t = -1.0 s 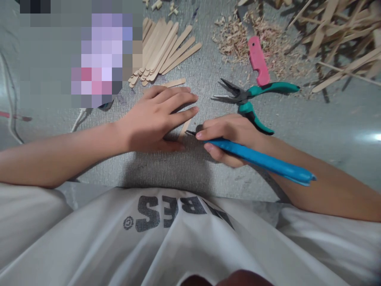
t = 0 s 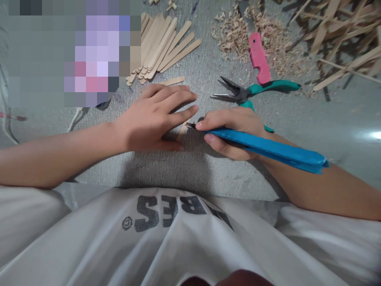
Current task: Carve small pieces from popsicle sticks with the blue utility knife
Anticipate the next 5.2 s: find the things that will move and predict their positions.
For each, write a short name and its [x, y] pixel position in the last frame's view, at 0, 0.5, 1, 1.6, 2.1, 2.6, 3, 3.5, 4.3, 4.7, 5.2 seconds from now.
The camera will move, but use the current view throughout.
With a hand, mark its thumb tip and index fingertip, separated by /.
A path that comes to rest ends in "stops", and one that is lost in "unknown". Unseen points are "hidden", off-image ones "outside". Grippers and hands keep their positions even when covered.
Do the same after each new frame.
blue utility knife: [260, 145] [263, 145] [297, 116] [287, 116] [298, 131] [272, 143] [258, 149] [257, 138] [261, 136] [262, 137] [259, 142]
wooden popsicle stick: [183, 130] [183, 129] [183, 129] [182, 130] [182, 125] [184, 122] [185, 125] [183, 127] [183, 127] [184, 127] [187, 126]
left hand: [183, 146]/[201, 114] [182, 145]/[200, 115] [181, 146]/[201, 114] [180, 144]/[199, 112] [183, 142]/[200, 104] [185, 143]/[196, 107] [183, 142]/[196, 110] [184, 143]/[197, 110] [184, 144]/[193, 109] [185, 142]/[191, 109] [184, 143]/[193, 112]
right hand: [202, 140]/[197, 137] [204, 141]/[197, 137] [267, 121]/[261, 91] [248, 125]/[243, 103] [249, 127]/[251, 113] unknown

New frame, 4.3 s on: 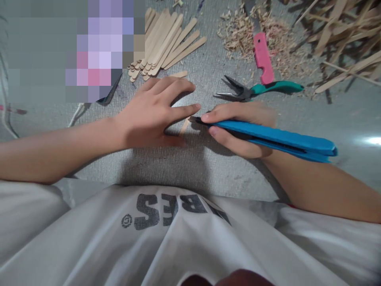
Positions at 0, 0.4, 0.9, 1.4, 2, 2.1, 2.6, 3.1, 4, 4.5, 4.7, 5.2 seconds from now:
blue utility knife: [265, 136] [266, 136] [262, 142] [273, 138] [270, 146] [268, 146] [266, 147] [266, 147] [263, 153] [240, 166] [249, 163] [263, 157]
wooden popsicle stick: [185, 126] [186, 125] [189, 124] [192, 120] [194, 122] [194, 122] [195, 123] stops
left hand: [186, 142]/[196, 108] [187, 140]/[194, 108] [186, 141]/[196, 111] [176, 149]/[193, 133] [178, 161]/[205, 130] unknown
right hand: [206, 133]/[198, 131] [208, 133]/[197, 130] [207, 135]/[201, 128] [210, 130]/[206, 123] [210, 132]/[205, 123] [211, 132]/[204, 124] [210, 133]/[204, 126] [210, 135]/[206, 127] [208, 135]/[206, 128] [203, 139]/[193, 138] [205, 139]/[202, 135] [207, 137]/[213, 127]

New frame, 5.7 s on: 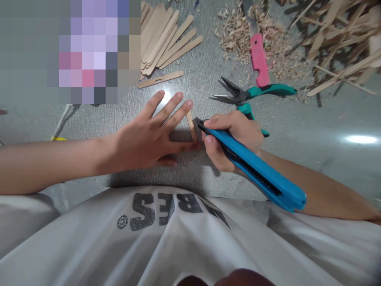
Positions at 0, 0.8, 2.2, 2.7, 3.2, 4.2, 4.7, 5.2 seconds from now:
blue utility knife: [259, 158] [260, 153] [313, 141] [341, 129] [322, 116] [318, 102] [337, 124] [293, 145]
wooden popsicle stick: [191, 126] [203, 112] [213, 90] [206, 93] [218, 117] [207, 109] stops
green-handled pliers: [245, 96] [245, 96] [245, 96] [250, 93] [217, 107] [214, 107] [209, 105] [209, 105]
left hand: [176, 161]/[201, 135] [177, 138]/[171, 130] [237, 102]/[206, 111] [219, 105]/[201, 85] [212, 140]/[228, 141] [215, 124]/[217, 92] [216, 118]/[212, 86] [211, 122]/[214, 85]

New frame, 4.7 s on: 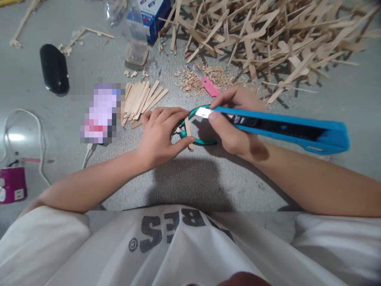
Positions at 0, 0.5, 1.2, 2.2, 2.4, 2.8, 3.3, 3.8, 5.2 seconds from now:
blue utility knife: [274, 129] [250, 150] [241, 162] [228, 170] [228, 171] [226, 171] [225, 174] [232, 166] [221, 170]
wooden popsicle stick: [189, 131] [190, 130] [191, 130] [196, 130] stops
left hand: [196, 138]/[189, 115] [196, 141]/[190, 114] [194, 140]/[192, 112] [195, 144]/[197, 115] [196, 144]/[198, 116] [195, 144]/[199, 116] [195, 145]/[198, 117] [193, 141]/[199, 114] [191, 141]/[197, 118]
right hand: [206, 115]/[211, 113] [197, 133]/[204, 128] [196, 137]/[201, 132] [196, 141]/[196, 146] [196, 141]/[196, 147] [198, 144]/[198, 147] [199, 144]/[198, 148] [198, 139]/[198, 143] [197, 143]/[197, 146]

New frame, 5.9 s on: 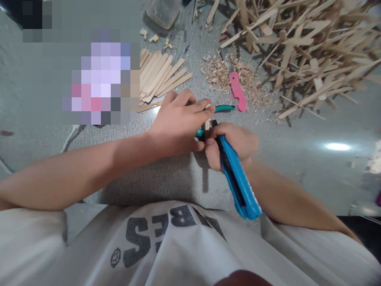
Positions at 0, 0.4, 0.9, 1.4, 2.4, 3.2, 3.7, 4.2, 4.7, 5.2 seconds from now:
blue utility knife: [236, 174] [235, 174] [235, 174] [236, 174] [228, 175] [229, 178] [232, 178] [238, 179] [232, 174] [234, 174]

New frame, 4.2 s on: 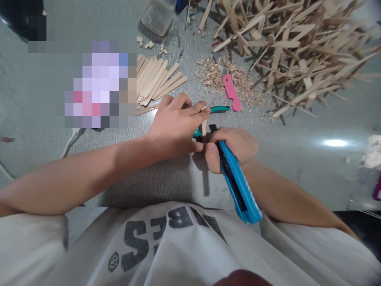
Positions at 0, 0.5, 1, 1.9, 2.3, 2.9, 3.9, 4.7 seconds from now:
blue utility knife: [235, 177] [230, 173] [231, 173] [226, 174] [229, 176] [232, 180] [239, 175] [233, 174]
left hand: [201, 137]/[212, 115] [199, 136]/[213, 115] [199, 136]/[212, 116] [201, 135]/[211, 116] [199, 135]/[207, 113] [200, 141]/[220, 113] [199, 138]/[212, 116] [202, 138]/[213, 115]

